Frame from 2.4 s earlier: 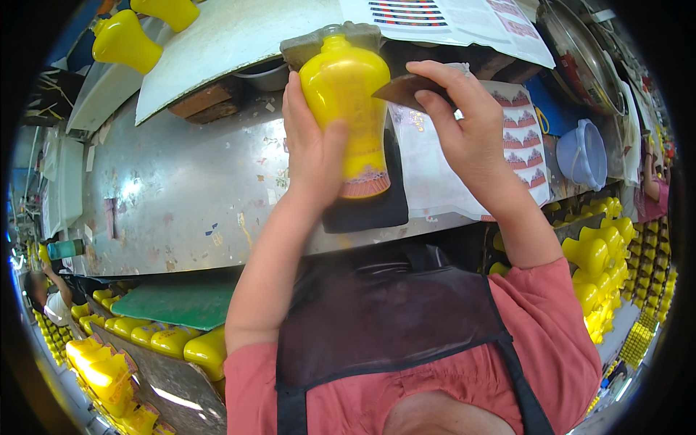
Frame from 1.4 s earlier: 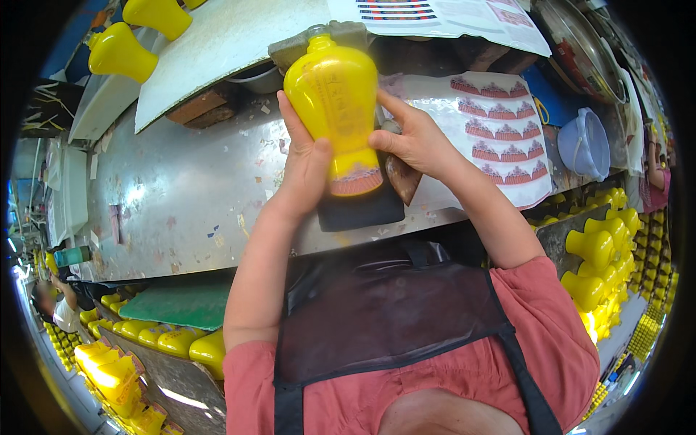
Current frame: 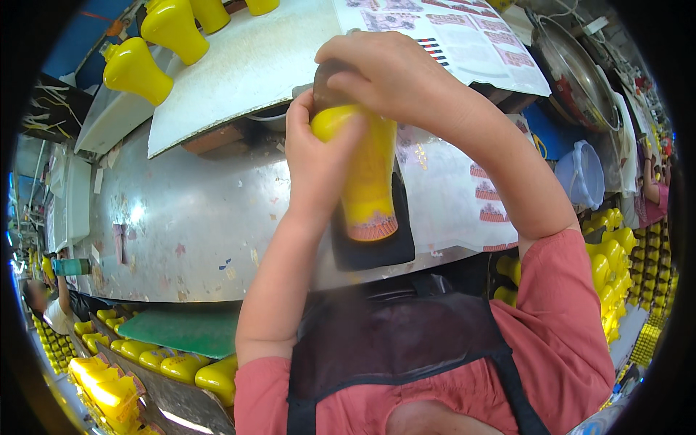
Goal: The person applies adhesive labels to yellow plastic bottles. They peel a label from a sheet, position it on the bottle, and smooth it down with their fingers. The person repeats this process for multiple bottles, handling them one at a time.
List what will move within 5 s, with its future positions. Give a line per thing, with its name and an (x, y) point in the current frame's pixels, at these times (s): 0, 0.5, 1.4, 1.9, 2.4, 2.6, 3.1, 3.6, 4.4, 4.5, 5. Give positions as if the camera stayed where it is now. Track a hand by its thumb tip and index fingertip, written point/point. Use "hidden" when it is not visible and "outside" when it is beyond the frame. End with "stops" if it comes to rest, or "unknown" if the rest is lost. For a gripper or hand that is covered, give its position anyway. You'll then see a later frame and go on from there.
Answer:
yellow bottle with decals: (363, 165) (363, 165) (357, 157) (360, 160) (367, 168) (368, 165) (371, 159) (363, 148) (357, 159) stops
brown flat scraper: (335, 85) (346, 85) (375, 221) (391, 139) (352, 116) (338, 83) (364, 75) (361, 229) (380, 153) (385, 188) (418, 208)
left hand: (354, 115)/(325, 91) (331, 111)/(323, 96) (329, 112)/(326, 99) (323, 114)/(324, 97) (357, 144)/(325, 101) (362, 147)/(323, 102) (356, 103)/(335, 81) (319, 101)/(336, 92) (313, 124)/(320, 105) (306, 124)/(318, 106) (327, 145)/(300, 115)
right hand: (340, 73)/(333, 59) (350, 76)/(341, 60) (393, 208)/(397, 204) (396, 146)/(406, 119) (365, 101)/(347, 82) (351, 83)/(331, 64) (375, 79)/(360, 60) (387, 221)/(371, 223) (407, 163)/(406, 157) (407, 194)/(407, 196) (397, 161)/(390, 136)

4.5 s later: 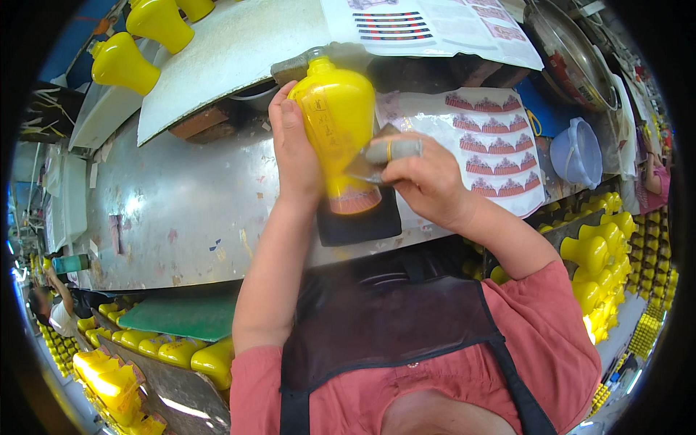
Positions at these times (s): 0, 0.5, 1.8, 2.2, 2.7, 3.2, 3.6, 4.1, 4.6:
brown flat scraper: (368, 161) (404, 182) (342, 129) (362, 52) (344, 59) (428, 104) (429, 117) (427, 103) (415, 96)
thin dark-and-red label strip: (397, 37) (397, 37) (397, 37) (397, 37) (397, 37) (394, 40) (383, 51) (394, 55) (319, 50)
left hand: (284, 100)/(299, 82) (307, 120)/(281, 93) (285, 150)/(285, 102) (331, 130)/(289, 90) (298, 88)/(307, 77) (284, 89)/(309, 78) (284, 91)/(306, 78) (273, 85)/(303, 69) (299, 56)/(310, 70)
right hand: (391, 167)/(389, 168) (380, 134)/(374, 110) (363, 160)/(346, 149) (365, 65)/(350, 41) (350, 60)/(342, 37) (433, 58)/(425, 48) (419, 60)/(419, 67) (412, 51)/(406, 63) (352, 36)/(357, 48)

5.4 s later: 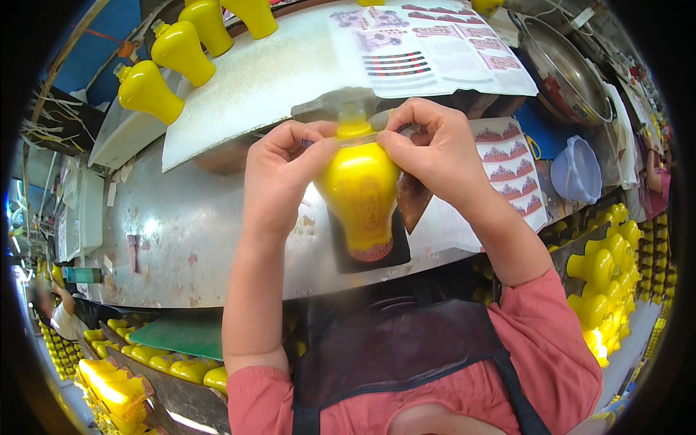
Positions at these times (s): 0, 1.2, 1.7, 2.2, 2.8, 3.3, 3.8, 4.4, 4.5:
yellow bottle with decals: (361, 187) (366, 203) (369, 211) (370, 216) (364, 220) (367, 219) (369, 220) (365, 218) (365, 214)
brown flat scraper: (412, 200) (427, 218) (434, 229) (444, 223) (441, 228) stops
thin dark-and-red label strip: (357, 140) (366, 173) (371, 191) (367, 201) (356, 207) (362, 205) stops
left hand: (330, 142)/(325, 143) (340, 165)/(335, 162) (339, 183)/(333, 178) (344, 185)/(337, 184) (330, 187)/(331, 179) (341, 174)/(344, 158) (343, 202)/(342, 180) (343, 180)/(352, 141) (347, 178)/(352, 141)
right hand: (384, 136)/(392, 136) (390, 156)/(395, 153) (393, 162)/(388, 143) (383, 192)/(371, 153) (384, 194)/(374, 161) (391, 193)/(378, 163) (391, 190)/(375, 163) (386, 186)/(379, 158) (386, 187)/(380, 159)

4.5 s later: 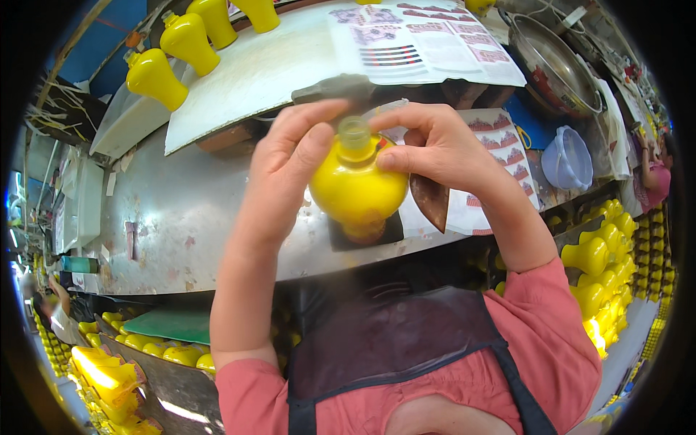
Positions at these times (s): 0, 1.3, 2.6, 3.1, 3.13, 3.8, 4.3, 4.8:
brown flat scraper: (430, 200) (424, 196) (412, 182) (407, 193) (407, 193) (410, 187) (411, 181) (408, 178)
thin dark-and-red label strip: (357, 162) (358, 159) (336, 157) (334, 156) (334, 156) (347, 139) (340, 142) (345, 134)
left hand: (343, 145)/(347, 115) (352, 146)/(338, 128) (324, 162)/(319, 118) (327, 159)/(318, 117) (327, 159)/(318, 117) (339, 143)/(325, 113) (329, 148)/(323, 108) (340, 139)/(325, 105)
right hand: (379, 156)/(373, 134) (377, 143)/(378, 130) (358, 141)/(349, 123) (350, 143)/(346, 126) (350, 144)/(347, 127) (361, 127)/(348, 122) (359, 128)/(345, 118) (357, 124)/(347, 116)

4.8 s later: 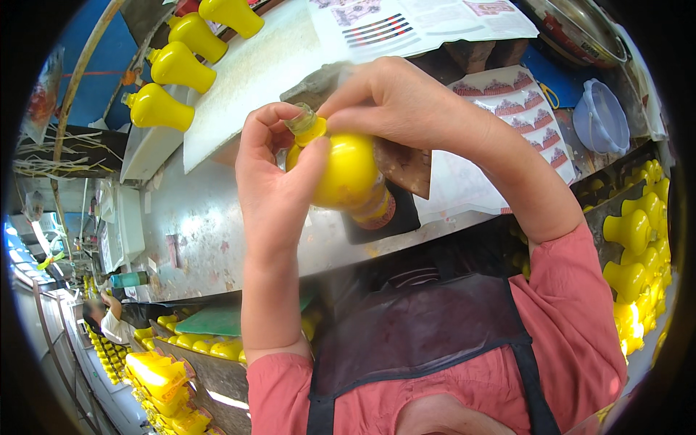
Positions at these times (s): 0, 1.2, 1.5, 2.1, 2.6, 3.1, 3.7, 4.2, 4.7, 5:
yellow bottle with decals: (343, 171) (332, 179) (336, 184) (343, 178) (337, 182) (337, 184) (337, 188) stops
brown flat scraper: (406, 169) (392, 218) (407, 210) (405, 261) (410, 248) (403, 194) (408, 236) (407, 214) (406, 195) (409, 193)
thin dark-and-red label strip: (326, 135) (323, 150) (322, 154) (336, 163) (322, 167) (321, 157) (324, 169) (325, 172) (322, 164) (323, 163)
left hand: (320, 142)/(299, 110) (299, 111)/(302, 109) (309, 128)/(301, 123) (319, 164)/(307, 154) (310, 164)/(295, 137) (314, 165)/(294, 134) (313, 155)/(297, 145) (315, 164)/(297, 152) (316, 170)/(297, 139) (317, 171)/(297, 141)
right hand: (336, 122)/(329, 113) (344, 135)/(324, 130) (361, 145)/(343, 132) (371, 209)/(349, 203) (362, 189)/(344, 175) (327, 152)/(323, 131) (363, 172)/(341, 162) (368, 188)/(343, 181) (335, 156)/(331, 134) (334, 159)/(330, 136)

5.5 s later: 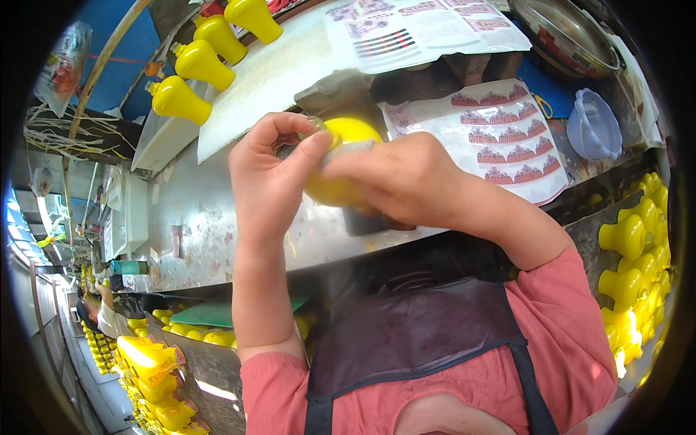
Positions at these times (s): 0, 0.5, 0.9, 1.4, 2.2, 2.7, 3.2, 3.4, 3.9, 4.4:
yellow bottle with decals: (343, 163) (341, 175) (343, 171) (342, 164) (342, 169) (343, 173) (361, 213) (276, 272) (175, 408) (175, 392)
brown flat scraper: (400, 223) (411, 216) (409, 221) (401, 219) (404, 219) (406, 205) (445, 209) (431, 185) (362, 159) (389, 130)
thin dark-and-red label strip: (330, 155) (331, 159) (336, 153) (335, 151) (334, 149) hidden hidden hidden (153, 412) (159, 398)
left hand: (323, 141)/(311, 131) (323, 147)/(312, 139) (321, 145)/(310, 134) (319, 137)/(310, 128) (324, 140)/(315, 129) (328, 137)/(318, 128) (345, 199)/(326, 200) (245, 252)/(235, 255) (143, 413)/(148, 415) (151, 400)/(156, 404)
right hand: (359, 175)/(339, 166) (369, 173)/(350, 159) (369, 170)/(355, 162) (366, 167)/(343, 159) (365, 169)/(345, 158) (375, 161)/(359, 143) (378, 162)/(352, 144) (351, 137)/(331, 132) (280, 133)/(275, 137) (326, 105)/(323, 108)

